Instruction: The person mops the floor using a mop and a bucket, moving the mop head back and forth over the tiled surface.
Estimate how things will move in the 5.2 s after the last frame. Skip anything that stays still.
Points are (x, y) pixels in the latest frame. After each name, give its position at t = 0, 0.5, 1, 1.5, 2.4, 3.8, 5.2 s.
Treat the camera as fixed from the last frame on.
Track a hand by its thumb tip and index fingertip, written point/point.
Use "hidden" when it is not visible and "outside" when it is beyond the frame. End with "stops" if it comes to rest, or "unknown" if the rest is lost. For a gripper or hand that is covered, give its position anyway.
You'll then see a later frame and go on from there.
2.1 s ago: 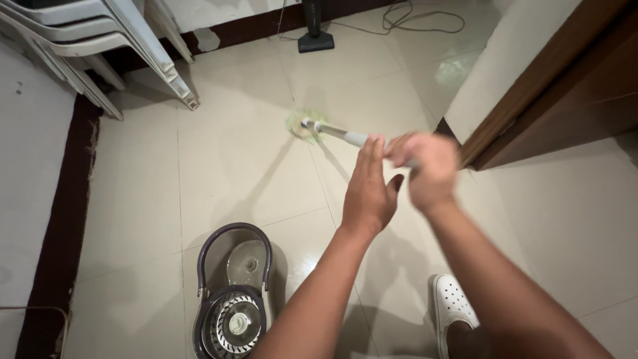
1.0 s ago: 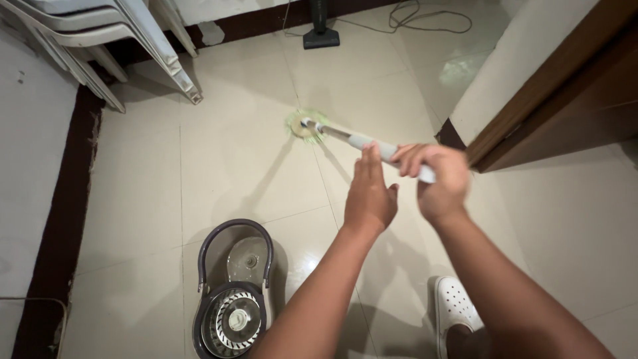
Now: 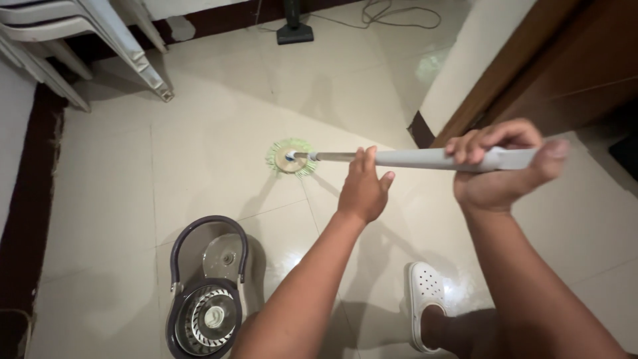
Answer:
spin mop with green head and grey handle: (375, 158) (397, 165) (414, 170) (386, 168) (431, 176) (425, 161) (333, 136)
left hand: (393, 175)/(372, 146) (409, 181)/(394, 156) (426, 189)/(408, 165) (401, 180)/(386, 158) (449, 209)/(426, 166) (437, 208)/(418, 153) (287, 158)/(269, 147)
right hand: (570, 151)/(492, 162) (624, 164)/(526, 166) outside/(571, 160) (580, 155)/(501, 157) outside/(580, 154) (586, 147)/(517, 149) (385, 145)/(383, 121)

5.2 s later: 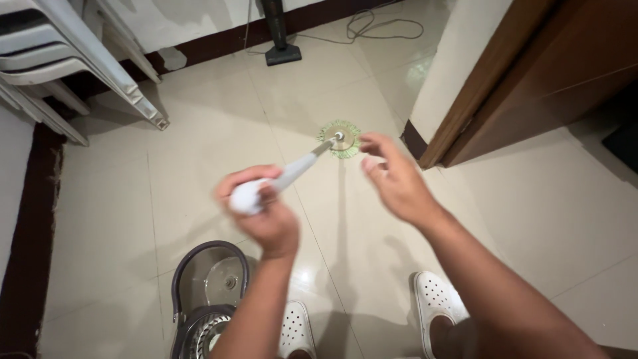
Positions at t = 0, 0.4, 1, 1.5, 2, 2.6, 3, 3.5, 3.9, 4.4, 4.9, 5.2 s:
spin mop with green head and grey handle: (310, 160) (317, 151) (327, 159) (372, 147) (359, 153) (347, 164) (364, 152) (350, 157) (392, 157) (466, 160) (469, 158) (512, 178)
left hand: (266, 186)/(249, 175) (269, 165)/(272, 166) (258, 160)/(269, 172) (367, 175)/(360, 171) (319, 170)/(320, 170) (276, 171)/(280, 175) (324, 173)/(323, 175) (298, 168)/(299, 171) (405, 198)/(378, 176) (391, 203)/(378, 178) (391, 205)/(382, 186) (394, 208)/(387, 189)
right hand: (364, 162)/(362, 139) (434, 134)/(425, 141) (445, 138)/(434, 147) (436, 143)/(427, 151) (433, 144)/(425, 151) (431, 148)/(422, 154) (417, 150)/(411, 158) (411, 158)/(405, 158) (370, 195)/(368, 178) (585, 110)/(573, 135) (552, 146)/(546, 158) outside/(636, 187)

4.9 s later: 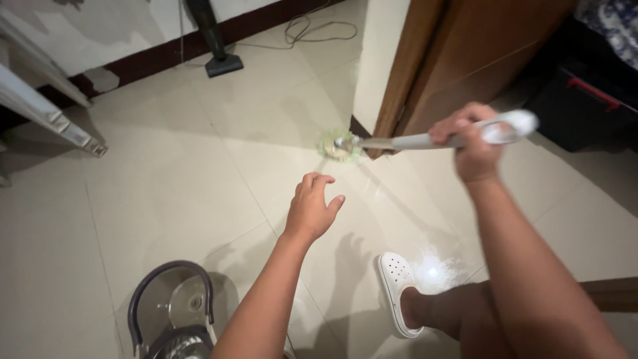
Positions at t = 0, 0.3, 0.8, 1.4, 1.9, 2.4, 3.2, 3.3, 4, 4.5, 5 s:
spin mop with green head and grey handle: (397, 144) (432, 155) (445, 161) (422, 168) (412, 167) (442, 192) (462, 199) (481, 213) (488, 229) (502, 223) (592, 287)
left hand: (341, 199)/(332, 182) (345, 200)/(336, 184) (344, 208)/(336, 192) (383, 207)/(375, 179) (430, 226)/(412, 182) (445, 204)/(440, 179) (453, 205)/(450, 187) (471, 217)/(470, 197) (474, 233)/(481, 212) (493, 234)/(490, 208) (593, 294)/(587, 270)
right hand: (459, 123)/(457, 134) (531, 126)/(523, 147) (556, 125)/(543, 145) (495, 149)/(493, 163) (441, 160)/(440, 165) (475, 203)/(472, 210) (523, 206)/(509, 218) (555, 221)/(540, 235) (562, 253)/(547, 264) (569, 248)/(553, 256) outside

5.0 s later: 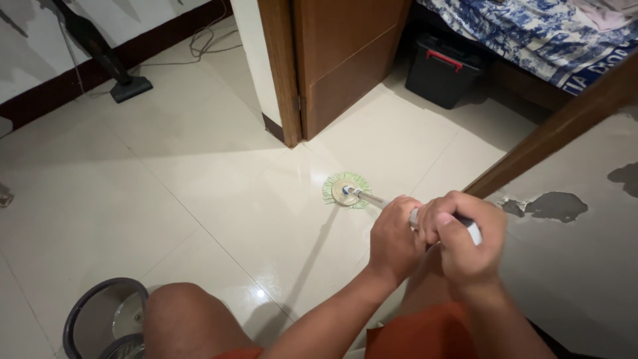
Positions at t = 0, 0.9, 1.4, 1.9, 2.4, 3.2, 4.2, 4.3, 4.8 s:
spin mop with green head and grey handle: (411, 215) (361, 183) (338, 201) (344, 197) (345, 205) (383, 204) (358, 182) (366, 173) (436, 211)
left hand: (427, 222)/(418, 205) (367, 179)/(372, 180) (346, 199)/(341, 201) (349, 202)/(347, 206) (355, 196)/(354, 205) (388, 205)/(386, 207) (377, 181)/(370, 176) (381, 175)/(376, 170) (445, 220)/(438, 205)
right hand: (443, 219)/(436, 237) (339, 188)/(346, 187) (353, 198)/(341, 186) (341, 201)/(345, 187) (349, 209)/(350, 208) (378, 210)/(383, 206) (377, 194)/(370, 166) (395, 201)/(392, 156) (556, 197)/(544, 213)

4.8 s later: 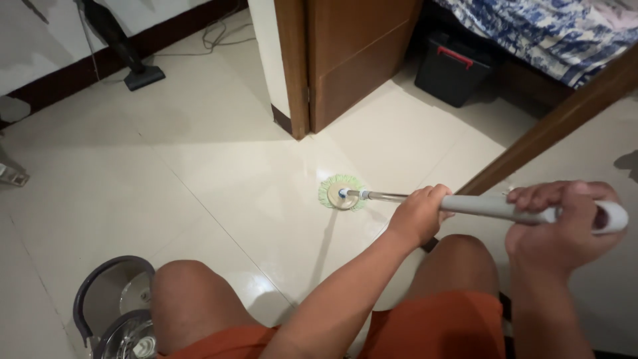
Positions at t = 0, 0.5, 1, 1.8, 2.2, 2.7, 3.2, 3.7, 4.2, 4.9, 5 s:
spin mop with green head and grey handle: (443, 202) (395, 177) (453, 191) (464, 198) (389, 189) (476, 197) (496, 230) (369, 198) (450, 213) (444, 224) (464, 232)
left hand: (451, 212)/(445, 197) (403, 186)/(394, 172) (462, 202)/(447, 185) (476, 211)/(459, 198) (393, 196)/(388, 180) (480, 206)/(473, 191) (493, 236)/(488, 230) (376, 207)/(365, 192) (466, 224)/(448, 213) (460, 234)/(445, 227) (475, 241)/(463, 229)
right hand: (566, 188)/(553, 204) (466, 170)/(454, 180) (637, 172)/(603, 188) (634, 167)/(595, 190) (509, 178)/(471, 199) outside/(611, 212) (611, 202)/(575, 213) (478, 205)/(456, 215) outside (627, 203)/(594, 210) outside/(612, 213)

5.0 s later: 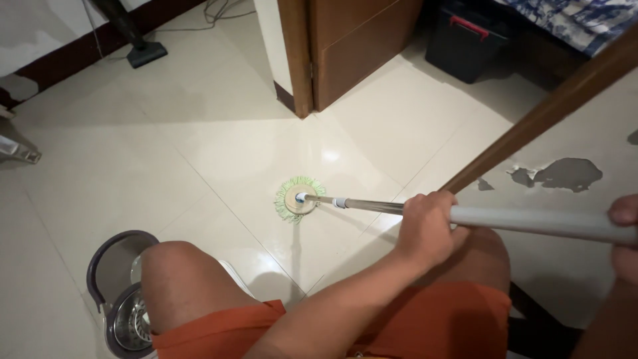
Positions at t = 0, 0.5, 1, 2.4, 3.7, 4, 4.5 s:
spin mop with green head and grey handle: (451, 214) (322, 184) (288, 177) (165, 156) (152, 146) (171, 154) (144, 155)
left hand: (462, 224)/(451, 212) (326, 184)/(322, 181) (307, 181)/(290, 166) (205, 166)/(185, 156) (209, 168)/(166, 146) (210, 155)/(168, 137) (203, 167)/(165, 148)
right hand: (625, 187)/(592, 194) (410, 181)/(398, 185) (347, 165)/(336, 171) (178, 194)/(167, 181) (184, 135)/(190, 136) (186, 144)/(191, 141) (172, 150)/(171, 149)

